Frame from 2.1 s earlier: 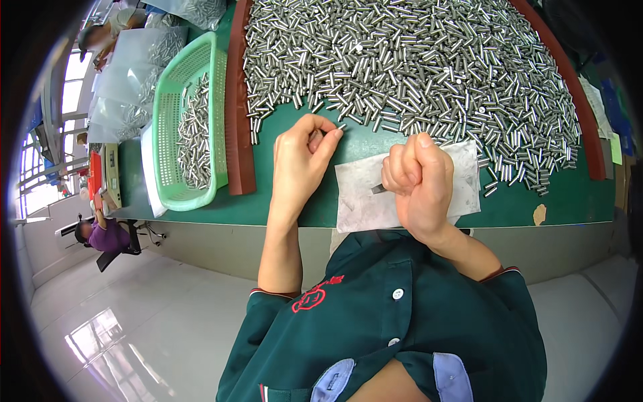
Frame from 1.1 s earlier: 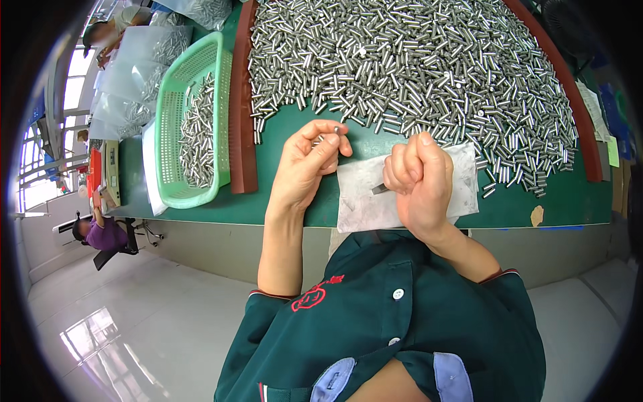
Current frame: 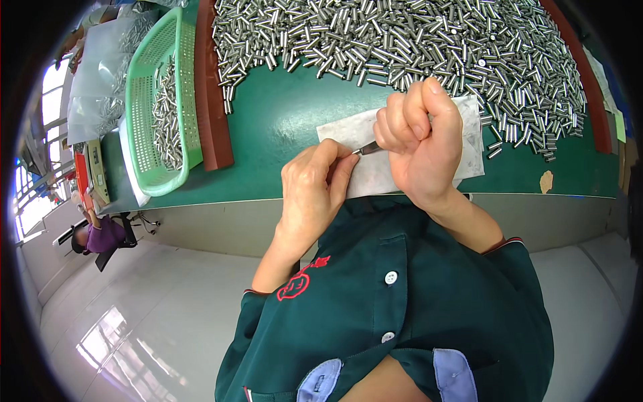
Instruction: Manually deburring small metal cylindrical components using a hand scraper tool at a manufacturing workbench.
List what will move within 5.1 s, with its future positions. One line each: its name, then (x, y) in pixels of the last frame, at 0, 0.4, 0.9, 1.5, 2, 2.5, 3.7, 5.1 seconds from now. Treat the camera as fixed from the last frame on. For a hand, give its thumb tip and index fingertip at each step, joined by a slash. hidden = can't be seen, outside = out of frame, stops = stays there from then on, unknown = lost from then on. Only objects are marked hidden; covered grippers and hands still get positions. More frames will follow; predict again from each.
small steel pin: (356, 152) (357, 153) (330, 143) (329, 129) (314, 119) (301, 118) hidden hidden
small steel pin: hidden hidden hidden hidden hidden hidden (326, 67) (310, 80)
handful of steel pins: hidden hidden (305, 149) (305, 132) (300, 133) (296, 133) hidden (284, 96)
left hand: (347, 159)/(338, 163) (349, 159)/(339, 165) (327, 146)/(326, 141) (327, 133)/(325, 124) (303, 118)/(320, 105) (290, 114)/(309, 103) (329, 75)/(316, 69) (312, 89)/(309, 77)
right hand: (426, 82)/(421, 134) (408, 92)/(401, 145) (414, 91)/(407, 141) (418, 96)/(415, 142) (418, 94)/(417, 141) unknown

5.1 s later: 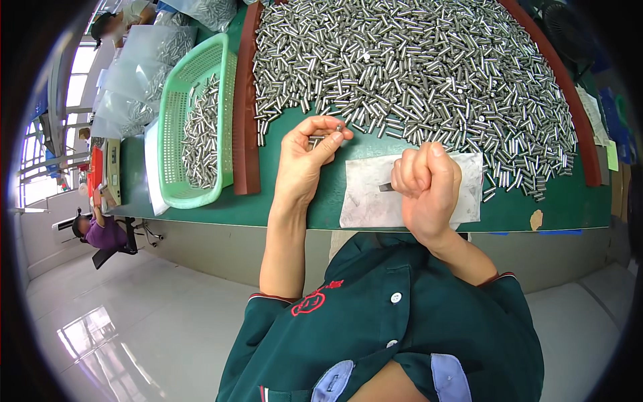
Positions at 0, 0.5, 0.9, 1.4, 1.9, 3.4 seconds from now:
small steel pin: (339, 129) (340, 134) (359, 191) (367, 190) (367, 190) (341, 159)
left hand: (340, 137)/(338, 125) (342, 142)/(338, 132) (359, 196)/(354, 189) (360, 197)/(354, 195) (359, 196)/(354, 194) (332, 155)/(349, 148)

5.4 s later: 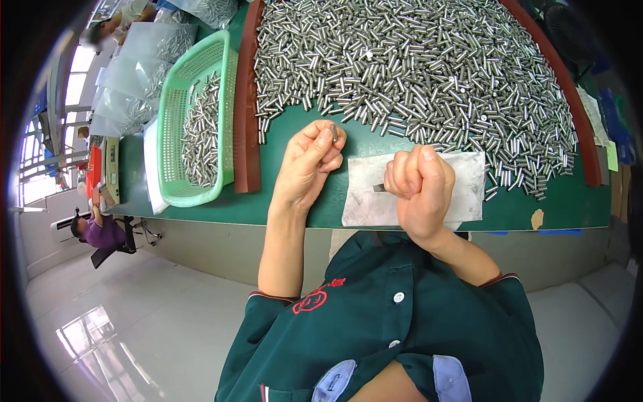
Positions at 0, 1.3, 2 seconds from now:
small steel pin: (334, 133) (370, 188) (370, 190)
left hand: (326, 130)/(336, 133) (363, 193)/(354, 194) (364, 195)/(356, 195)
right hand: (424, 148)/(415, 185) (438, 143)/(426, 183) (421, 148)/(411, 188)

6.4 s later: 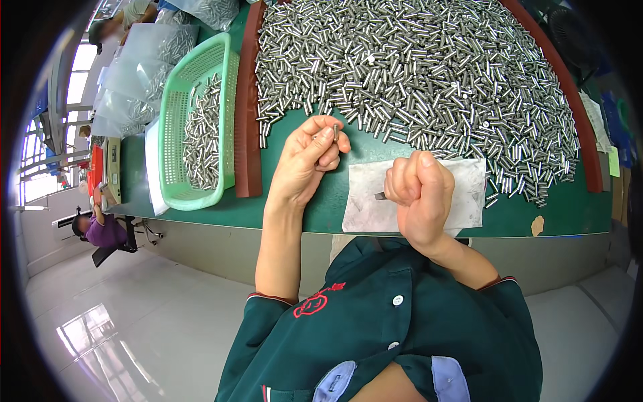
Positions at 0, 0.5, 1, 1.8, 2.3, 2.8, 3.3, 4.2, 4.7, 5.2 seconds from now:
handful of steel pins: hidden (318, 143) (324, 129) (318, 141) (314, 149) (314, 149) hidden hidden hidden hidden
left hand: (327, 128)/(337, 126) (309, 121)/(324, 123) (334, 119)/(323, 118) (324, 126)/(326, 119) (318, 123)/(332, 117) (312, 120)/(327, 117) (192, 116)/(173, 114) (331, 125)/(341, 113) (331, 125)/(343, 117) (342, 132)/(344, 124)

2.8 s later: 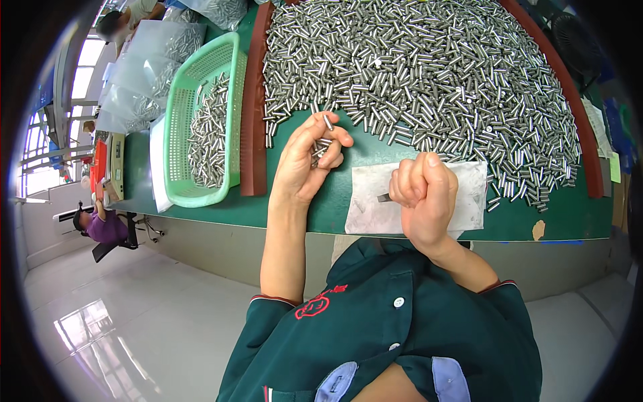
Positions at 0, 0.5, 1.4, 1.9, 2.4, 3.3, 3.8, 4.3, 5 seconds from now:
small steel pin: hidden hidden (343, 120) (342, 123) (351, 127) (373, 190) (372, 190) (373, 191) (316, 145)
left hand: (318, 121)/(334, 119) (200, 113)/(181, 111) (337, 126)/(347, 115) (337, 126)/(349, 118) (348, 133)/(350, 126) (361, 192)/(359, 190) (364, 194)/(361, 190) (365, 195)/(361, 191) (311, 142)/(323, 136)

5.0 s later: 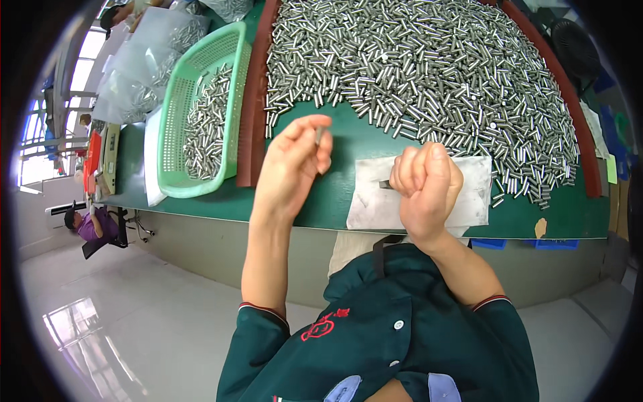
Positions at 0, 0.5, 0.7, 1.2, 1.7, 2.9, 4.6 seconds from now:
left hand: (313, 131)/(325, 126) (321, 104)/(307, 106) (316, 105)/(309, 104) (317, 108)/(315, 107) (328, 114)/(335, 105) (305, 109)/(327, 105) (341, 115)/(351, 109)

